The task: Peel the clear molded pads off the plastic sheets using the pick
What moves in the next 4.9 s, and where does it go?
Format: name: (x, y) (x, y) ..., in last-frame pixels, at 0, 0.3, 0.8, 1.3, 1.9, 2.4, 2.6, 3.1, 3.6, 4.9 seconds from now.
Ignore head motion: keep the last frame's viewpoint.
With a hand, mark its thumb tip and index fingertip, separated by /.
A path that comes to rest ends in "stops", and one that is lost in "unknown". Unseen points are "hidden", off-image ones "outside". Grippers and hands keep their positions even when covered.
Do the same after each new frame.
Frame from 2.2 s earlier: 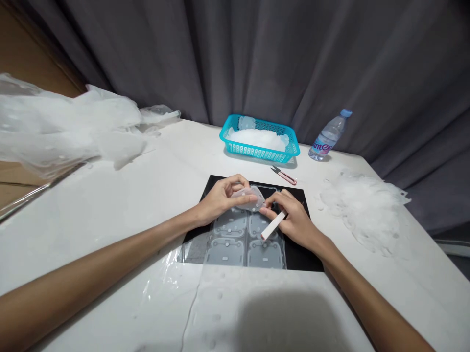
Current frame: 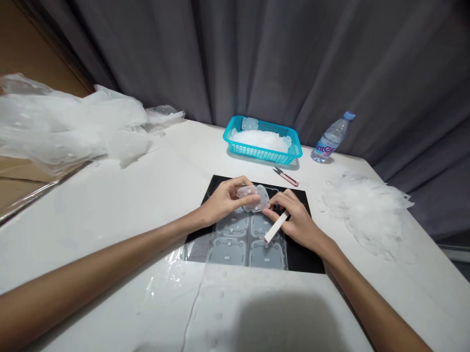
white flat pick tool: (276, 227) (282, 224) (279, 230) (277, 228) (286, 219) (277, 206) (276, 208) (304, 209) (265, 207) (261, 212)
clear molded pad: (253, 198) (253, 203) (253, 201) (254, 204) (261, 199) (245, 158) hidden hidden hidden hidden
left hand: (262, 200)/(254, 196) (263, 207)/(258, 198) (260, 196)/(257, 200) (262, 199)/(259, 203) (255, 198)/(263, 198) (249, 154)/(245, 158) (246, 117)/(235, 117) (231, 216)/(237, 201) (234, 220)/(239, 198) (235, 223)/(239, 199)
right hand: (266, 211)/(270, 213) (270, 206)/(272, 210) (269, 211)/(266, 191) (265, 214)/(263, 205) (274, 200)/(272, 200) (278, 189)/(277, 194) (275, 191)/(274, 193) (286, 189)/(272, 195) (240, 206)/(240, 205) (243, 210)/(240, 214)

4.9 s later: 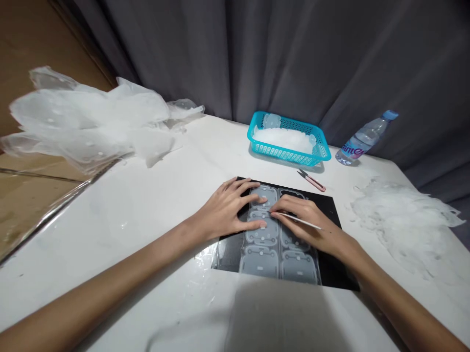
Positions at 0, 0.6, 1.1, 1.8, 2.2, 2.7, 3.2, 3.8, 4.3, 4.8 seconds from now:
white flat pick tool: (295, 219) (294, 222) (304, 223) (292, 238) (308, 209) (299, 234) (296, 224) (287, 228) (297, 224) (309, 219)
clear molded pad: (264, 197) (264, 197) (264, 197) (264, 197) (273, 190) (254, 202) (258, 198) (257, 201) (260, 196) (261, 203)
left hand: (265, 227)/(265, 201) (266, 228)/(265, 200) (265, 228)/(264, 200) (268, 216)/(253, 194) (261, 210)/(248, 219) (263, 192)/(260, 215) (265, 198)/(266, 206) (274, 210)/(269, 214) (262, 202)/(260, 206) (269, 208)/(274, 211)
right hand: (275, 216)/(271, 219) (272, 218)/(268, 220) (280, 220)/(276, 220) (272, 218)/(259, 206) (287, 192)/(277, 192) (273, 217)/(259, 211) (281, 204)/(273, 202) (276, 206)/(275, 210) (282, 202)/(285, 211) (281, 204)/(276, 196)

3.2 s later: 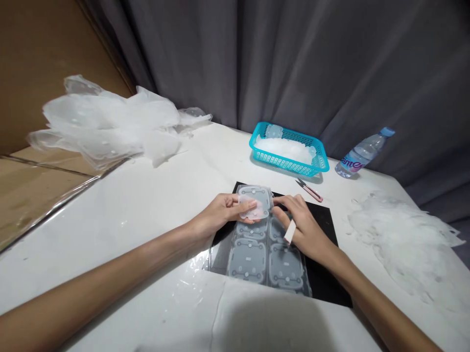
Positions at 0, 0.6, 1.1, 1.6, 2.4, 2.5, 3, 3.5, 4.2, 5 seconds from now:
white flat pick tool: (290, 232) (281, 234) (291, 231) (303, 227) (299, 212) (286, 219) (278, 223) (292, 214) (291, 227) (308, 236)
clear molded pad: (254, 202) (254, 205) (256, 201) (257, 207) (258, 226) (258, 230) (268, 238) (257, 223) (268, 240) (266, 223)
left hand: (261, 203)/(261, 211) (268, 215)/(264, 219) (257, 206)/(255, 210) (264, 212)/(269, 217) (269, 221)/(260, 231) (268, 222)/(264, 234) (269, 247)/(272, 254) (262, 214)/(259, 222) (266, 248)/(271, 261) (269, 221)/(265, 219)
right hand: (276, 211)/(269, 208) (272, 212)/(271, 216) (278, 209)/(280, 217) (276, 210)/(272, 202) (277, 200)/(269, 192) (265, 208)/(261, 204) (268, 214)/(271, 220) (271, 208)/(271, 216) (274, 215)/(275, 223) (280, 229)/(283, 229)

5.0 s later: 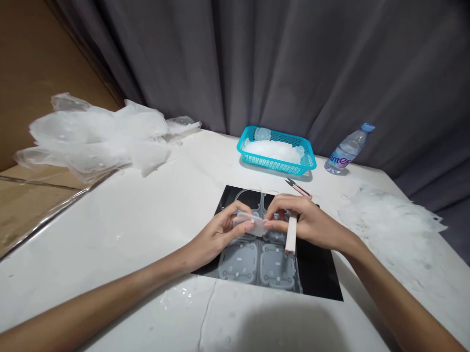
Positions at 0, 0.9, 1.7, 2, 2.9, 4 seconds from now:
white flat pick tool: (292, 234) (299, 236) (293, 240) (291, 246) (274, 262) (292, 224)
clear molded pad: (250, 224) (251, 224) (250, 228) (248, 223) (249, 222) (258, 199)
left hand: (254, 222)/(251, 221) (255, 218)/(255, 220) (254, 220)/(257, 222) (254, 215)/(253, 216) (225, 187)/(254, 209) (235, 198)/(251, 198)
right hand: (264, 229)/(267, 229) (269, 230)/(260, 214) (261, 240)/(254, 208) (266, 239)/(255, 221) (253, 240)/(255, 232) (274, 202)/(272, 203)

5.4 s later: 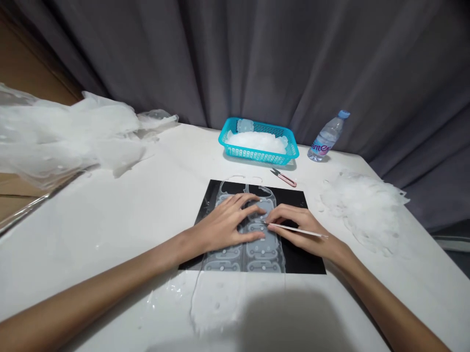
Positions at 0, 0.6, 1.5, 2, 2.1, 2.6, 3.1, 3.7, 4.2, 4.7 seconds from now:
white flat pick tool: (295, 230) (295, 233) (295, 238) (304, 238) (301, 241) (288, 248) (309, 204) (328, 237) (282, 230) (286, 236)
clear molded pad: (262, 207) (262, 207) (262, 207) (262, 207) (262, 207) (262, 207) (271, 190) (254, 210) (256, 211) (253, 213)
left hand: (265, 237)/(266, 214) (265, 238)/(265, 213) (264, 238)/(264, 211) (265, 238)/(265, 210) (265, 239)/(265, 210) (265, 238)/(266, 205) (264, 234)/(256, 194) (257, 208)/(254, 215) (255, 211)/(257, 212) (259, 210)/(257, 212)
right hand: (272, 227)/(269, 229) (271, 231)/(267, 232) (273, 233)/(267, 234) (281, 233)/(274, 234) (278, 234)/(272, 235) (271, 231)/(258, 222) (288, 189)/(280, 189) (297, 204)/(282, 207) (271, 215)/(268, 212) (269, 217)/(267, 222)

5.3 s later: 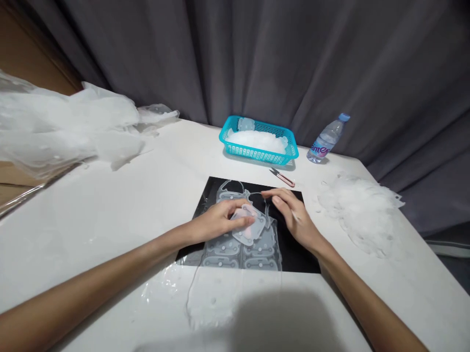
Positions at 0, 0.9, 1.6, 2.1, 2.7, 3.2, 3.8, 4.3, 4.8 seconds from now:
white flat pick tool: (277, 222) (271, 207) (292, 241) (287, 242) (266, 259) (266, 259) (264, 256) (285, 246) (277, 242)
clear molded pad: (248, 224) (258, 226) (253, 220) (251, 221) (251, 211) (251, 211) (250, 211) (249, 208) (249, 214)
left hand: (257, 218)/(252, 223) (256, 221)/(256, 232) (255, 208)/(252, 223) (254, 206)/(256, 220) (248, 197)/(261, 201) (239, 184)/(262, 202) (230, 178)/(259, 200) (234, 180)/(259, 199) (243, 193)/(260, 208)
right hand: (274, 201)/(263, 199) (273, 195)/(271, 197) (270, 216)/(268, 216) (268, 216)/(267, 210) (258, 229)/(253, 222) (259, 228)/(255, 221) (261, 224)/(256, 220) (278, 216)/(271, 201) (267, 215)/(260, 209)

